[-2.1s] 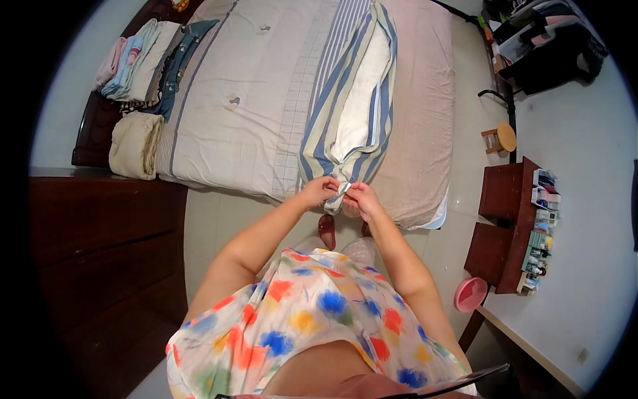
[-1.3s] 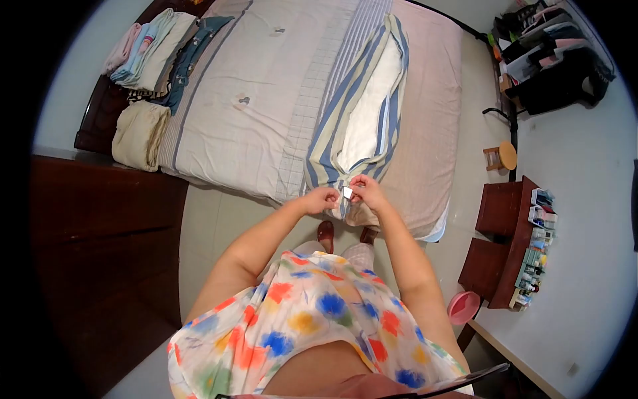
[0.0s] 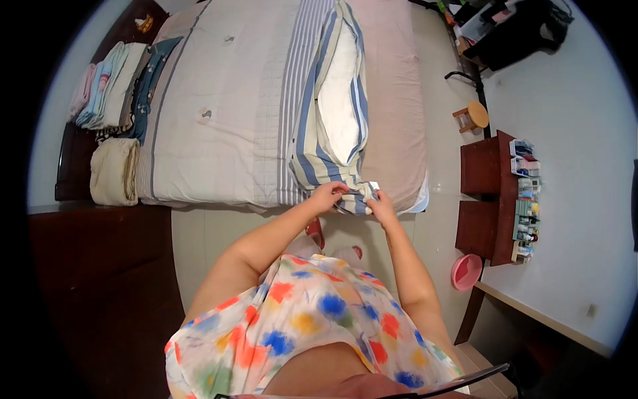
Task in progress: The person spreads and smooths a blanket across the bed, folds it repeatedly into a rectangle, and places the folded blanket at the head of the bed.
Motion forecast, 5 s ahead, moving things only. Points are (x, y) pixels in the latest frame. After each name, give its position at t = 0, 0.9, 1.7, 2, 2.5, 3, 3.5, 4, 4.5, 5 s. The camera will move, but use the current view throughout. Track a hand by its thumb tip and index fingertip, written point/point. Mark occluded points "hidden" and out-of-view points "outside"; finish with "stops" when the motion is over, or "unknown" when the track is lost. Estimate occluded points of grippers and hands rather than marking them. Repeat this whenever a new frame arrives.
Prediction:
blue and cream striped panda blanket: (332, 108) (393, 158) (403, 152) (396, 147) (382, 139) (394, 132) (389, 136) (386, 136) (388, 136) (390, 140)
left hand: (341, 196)/(346, 190) (373, 227)/(381, 213) (417, 190)/(415, 184) (413, 191)/(417, 184) (375, 185)/(384, 161) (389, 183)/(391, 163) (365, 172)/(360, 158) (371, 181)/(366, 178) (383, 195)/(389, 183) (379, 202)/(389, 187)
right hand: (368, 201)/(369, 196) (408, 253)/(414, 251) (410, 253)/(414, 253) (412, 252)/(416, 251) (413, 246)/(416, 243) (414, 203)/(421, 199) unknown

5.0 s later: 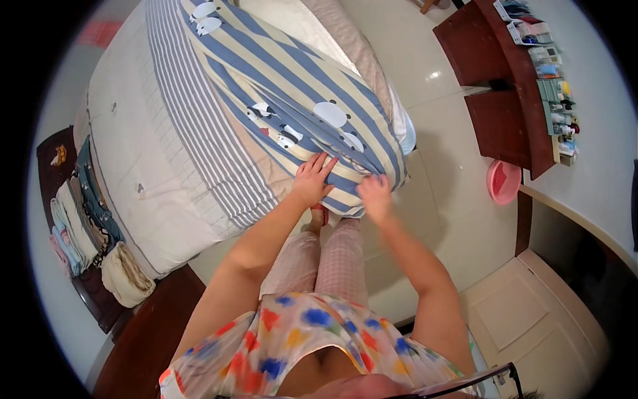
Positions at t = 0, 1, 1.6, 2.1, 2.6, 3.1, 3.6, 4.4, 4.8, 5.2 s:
blue and cream striped panda blanket: (299, 92) (307, 90) (287, 108) (255, 99) (260, 88) (236, 61) (231, 51) (254, 53) (265, 66) (281, 89)
left hand: (332, 187)/(335, 160) (343, 190)/(351, 178) (285, 228)/(290, 223) (294, 198)/(291, 178) (270, 204)/(273, 194) (255, 114)/(223, 88) (262, 105)/(239, 81) (268, 102)/(244, 84) (270, 102)/(243, 81) (267, 107)/(242, 89)
right hand: (364, 192)/(361, 188) (386, 190)/(382, 179) (368, 187)/(358, 182) (264, 174)/(255, 168) (309, 101)/(302, 97) (247, 82)/(240, 82) (223, 35)/(214, 31) (311, 66)/(302, 51) (309, 117)/(296, 103) (327, 183)/(322, 161)

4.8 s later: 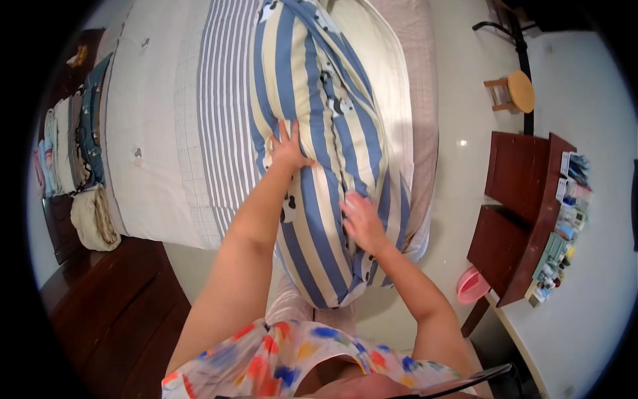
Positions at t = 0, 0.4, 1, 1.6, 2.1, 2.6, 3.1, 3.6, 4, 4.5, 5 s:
blue and cream striped panda blanket: (329, 125) (336, 170) (309, 200) (296, 246) (325, 307) (295, 108) (295, 108) (295, 108) (295, 108) (312, 104) (328, 91)
left hand: (314, 166)/(295, 121) (310, 176)/(293, 144) (275, 281)/(274, 265) (278, 319)/(275, 303) (303, 341)/(296, 325) (456, 319)/(455, 300) (467, 230)/(450, 203) (420, 73)/(379, 49) (359, 29)/(321, 24) outside outside/(250, 11)
right hand: (349, 219)/(345, 200) (334, 276)/(339, 256) (323, 297)/(317, 285) (328, 339)/(319, 330) (400, 362)/(402, 357) (516, 330)/(524, 318) (571, 272)/(577, 254) (575, 82)/(562, 52) outside outside outside

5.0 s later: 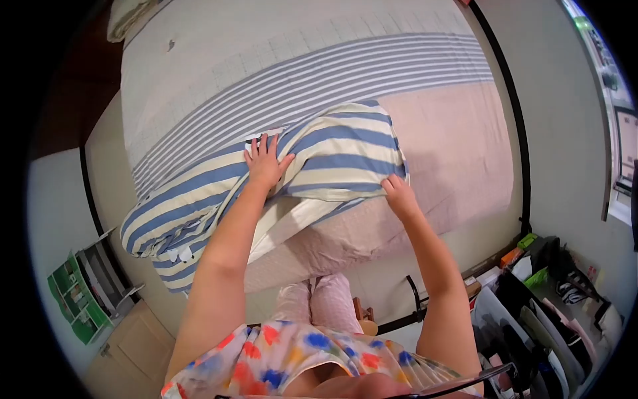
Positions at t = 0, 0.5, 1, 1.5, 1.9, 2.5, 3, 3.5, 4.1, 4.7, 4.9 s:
blue and cream striped panda blanket: (274, 190) (285, 190) (292, 185) (288, 183) (288, 186) (287, 184) (282, 181) (266, 186) (234, 196) stops
left hand: (291, 158)/(274, 137) (374, 202)/(366, 193) (337, 146)/(338, 121) (333, 129)/(332, 109) (333, 123)/(330, 105) (315, 149)/(318, 116) (301, 116)/(299, 96) (273, 247)/(261, 227) (189, 324)/(172, 311) (150, 332)/(140, 324) (139, 323)/(133, 317)
right hand: (386, 190)/(384, 185) (389, 212)/(386, 208) (400, 222)/(397, 220) (361, 160)/(353, 148) (383, 188)/(380, 184) (381, 163)/(374, 155) (369, 162)/(365, 146) (340, 222)/(331, 205) (230, 314)/(212, 304) (167, 316)/(159, 310) (155, 310)/(147, 304)

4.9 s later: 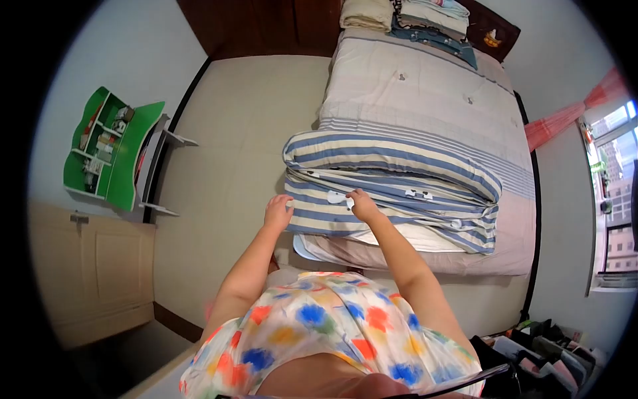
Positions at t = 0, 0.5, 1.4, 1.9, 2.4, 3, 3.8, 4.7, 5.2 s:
blue and cream striped panda blanket: (394, 191) (394, 191) (394, 201) (393, 188) (378, 186) (369, 183) (365, 171) (380, 156) (388, 160)
left hand: (292, 210)/(290, 198) (224, 166)/(227, 159) (302, 109)/(307, 107) (351, 130)/(361, 131) (344, 124)/(362, 128) (339, 128)/(353, 135) (314, 89)/(316, 92) (330, 75)/(333, 77) (352, 90)/(364, 95)
right hand: (356, 206)/(348, 197) (291, 186)/(295, 172) (341, 136)/(351, 155) (327, 123)/(337, 123) (316, 161)/(320, 165) (286, 153)/(290, 156) (290, 142)/(298, 141) (327, 83)/(341, 91) (325, 83)/(336, 81)

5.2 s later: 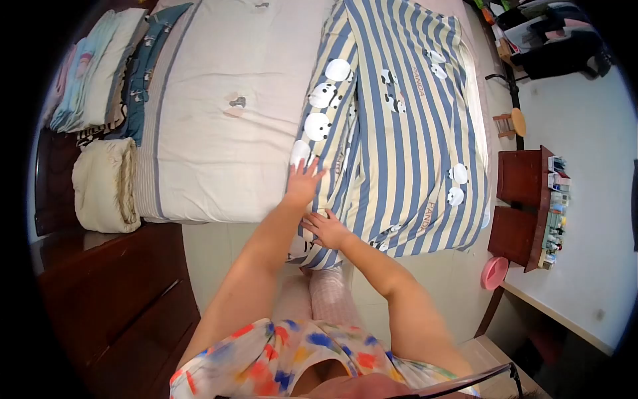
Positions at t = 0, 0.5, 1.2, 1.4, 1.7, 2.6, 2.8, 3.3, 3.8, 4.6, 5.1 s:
blue and cream striped panda blanket: (394, 130) (395, 114) (392, 74) (390, 62) (391, 64) (386, 41) (386, 44) (384, 35) (383, 45) (389, 69) (379, 81)
left hand: (312, 192)/(324, 170) (305, 180)/(313, 166) (312, 135)/(313, 134) (351, 58)/(351, 48) (330, 47)/(335, 31) (344, 57)/(331, 38) (344, 58)/(330, 41) (343, 58)/(331, 39) (342, 60)/(329, 42) (344, 52)/(333, 32) (317, 113)/(324, 95)
right hand: (316, 243)/(304, 224) (357, 178)/(352, 166) (367, 88)/(384, 74) (363, 89)/(381, 73) (364, 92)/(380, 73) (355, 6)/(352, 1) (393, 6)/(393, 2) outside (379, 30)/(386, 20) (366, 106)/(387, 93) (368, 105)/(389, 91)

